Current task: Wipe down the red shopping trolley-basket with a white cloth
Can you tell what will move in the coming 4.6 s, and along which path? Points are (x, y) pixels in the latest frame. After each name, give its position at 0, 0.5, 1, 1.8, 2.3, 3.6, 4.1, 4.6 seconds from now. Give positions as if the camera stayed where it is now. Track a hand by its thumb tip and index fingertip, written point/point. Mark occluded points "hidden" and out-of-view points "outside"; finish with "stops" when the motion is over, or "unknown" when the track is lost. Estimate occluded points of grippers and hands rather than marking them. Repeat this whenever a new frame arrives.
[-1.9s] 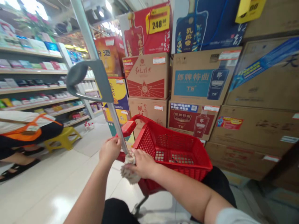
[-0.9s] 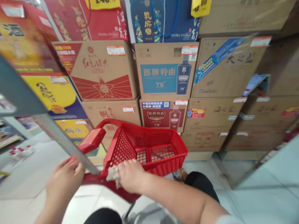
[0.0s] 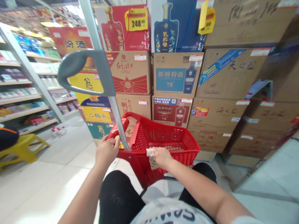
red shopping trolley-basket: (155, 146) (170, 148) (170, 143) (171, 143) (171, 143) (168, 144) (165, 146) (161, 145)
white cloth: (152, 158) (149, 157) (164, 151) (164, 158) (160, 153) (172, 157) (166, 159) (155, 164)
left hand: (119, 139)/(119, 147) (133, 133)/(133, 140) (138, 129)/(138, 135) (138, 132)/(139, 136) (137, 133)/(139, 137) (157, 145)/(157, 147) (152, 146)/(153, 150) (146, 144)/(147, 148)
right hand: (153, 155)/(153, 152) (147, 154)/(147, 148) (163, 150)/(164, 144) (164, 149)/(161, 141) (159, 147)/(157, 140) (170, 148)/(169, 149) (166, 151)/(163, 146) (157, 152)/(153, 144)

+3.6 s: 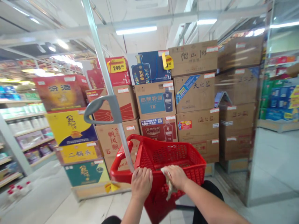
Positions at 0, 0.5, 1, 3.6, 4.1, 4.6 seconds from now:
red shopping trolley-basket: (161, 167) (158, 170) (155, 171) hidden hidden hidden
white cloth: (169, 182) (163, 186) (152, 196) (156, 185) (154, 190) (152, 195)
left hand: (150, 172)/(151, 174) (146, 175)/(147, 179) (139, 174)/(140, 179) unknown
right hand: (165, 171)/(164, 173) (162, 176)/(157, 171) (153, 180)/(146, 172) (156, 180)/(154, 177) unknown

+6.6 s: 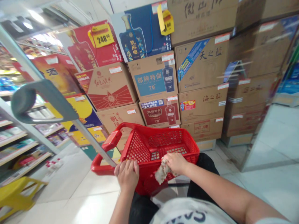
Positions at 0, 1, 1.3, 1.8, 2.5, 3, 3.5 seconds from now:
white cloth: (162, 172) (162, 169) (165, 167) (165, 168) (163, 175) (167, 175) (172, 171)
left hand: (135, 162)/(135, 165) (136, 163)/(136, 166) (136, 162)/(137, 165) (136, 161)/(136, 165) (136, 162)/(136, 162) (135, 162)/(135, 164) (151, 159)/(150, 160)
right hand: (165, 163)/(164, 161) (166, 164)/(158, 158) (167, 163)/(159, 158) (165, 162)/(159, 159) (163, 165)/(156, 160) (165, 163)/(161, 162) (166, 163)/(159, 157)

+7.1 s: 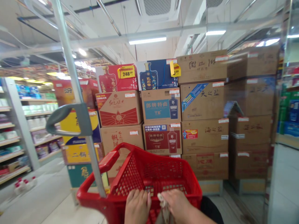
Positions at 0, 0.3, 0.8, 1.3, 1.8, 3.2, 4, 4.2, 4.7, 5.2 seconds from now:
red shopping trolley-basket: (147, 185) (148, 187) (148, 190) (150, 192) stops
white cloth: (164, 208) (162, 214) (172, 216) (172, 218) outside (189, 219) (188, 220) (189, 218) (191, 220) (173, 222)
left hand: (148, 194)/(149, 199) (147, 195)/(148, 202) (149, 196)/(148, 203) (149, 198)/(148, 205) (149, 201)/(148, 209) (151, 200)/(149, 206) stops
right hand: (166, 203)/(163, 200) (167, 203)/(161, 202) (178, 203)/(172, 198) (178, 205)/(173, 201) (164, 212)/(160, 209) (192, 207)/(189, 201) (195, 208)/(189, 199) (196, 206)/(190, 199) (198, 208)/(192, 206) (177, 207)/(170, 203)

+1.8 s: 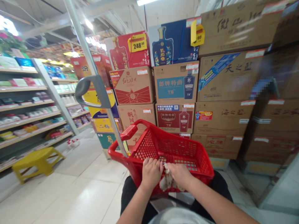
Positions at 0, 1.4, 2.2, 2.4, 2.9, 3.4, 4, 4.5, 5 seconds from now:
white cloth: (168, 179) (193, 179) (192, 179) (193, 179) (194, 180) (180, 178) (168, 178) (168, 176) (158, 175)
left hand: (161, 163)/(160, 167) (162, 162)/(161, 166) (162, 162)/(161, 166) (162, 162)/(160, 166) (162, 162)/(160, 166) (162, 162)/(161, 166) (162, 162)/(160, 166) (152, 157)/(151, 160) (151, 157)/(149, 162)
right hand: (173, 171)/(169, 169) (197, 172)/(195, 168) (199, 173)/(195, 167) (200, 172)/(195, 167) (202, 173)/(196, 171) (184, 170)/(178, 166) (171, 166)/(170, 167) (171, 165)/(169, 166) (158, 165)/(158, 164)

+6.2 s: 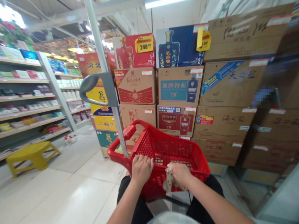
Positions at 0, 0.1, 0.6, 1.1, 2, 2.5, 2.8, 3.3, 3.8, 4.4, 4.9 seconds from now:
red shopping trolley-basket: (162, 160) (162, 160) (161, 159) (161, 158) (161, 157) (160, 157) stops
white cloth: (170, 180) (169, 180) (165, 177) (158, 164) (163, 160) (161, 164) (160, 166) (163, 167) (155, 168) stops
left hand: (152, 159)/(150, 164) (152, 159)/(150, 164) (151, 159)/(150, 163) (152, 156)/(151, 159) (155, 163)/(157, 153) (155, 165)/(156, 156) (154, 165)/(156, 156) (151, 159)/(153, 153) stops
right hand: (171, 170)/(169, 169) (171, 169)/(170, 169) (166, 166)/(161, 167) (163, 167)/(155, 158) (167, 164)/(163, 156) (166, 174)/(159, 171) (166, 173)/(160, 170) (163, 172)/(161, 171) (157, 173)/(157, 172) (155, 175)/(155, 174) (157, 177)/(158, 177)

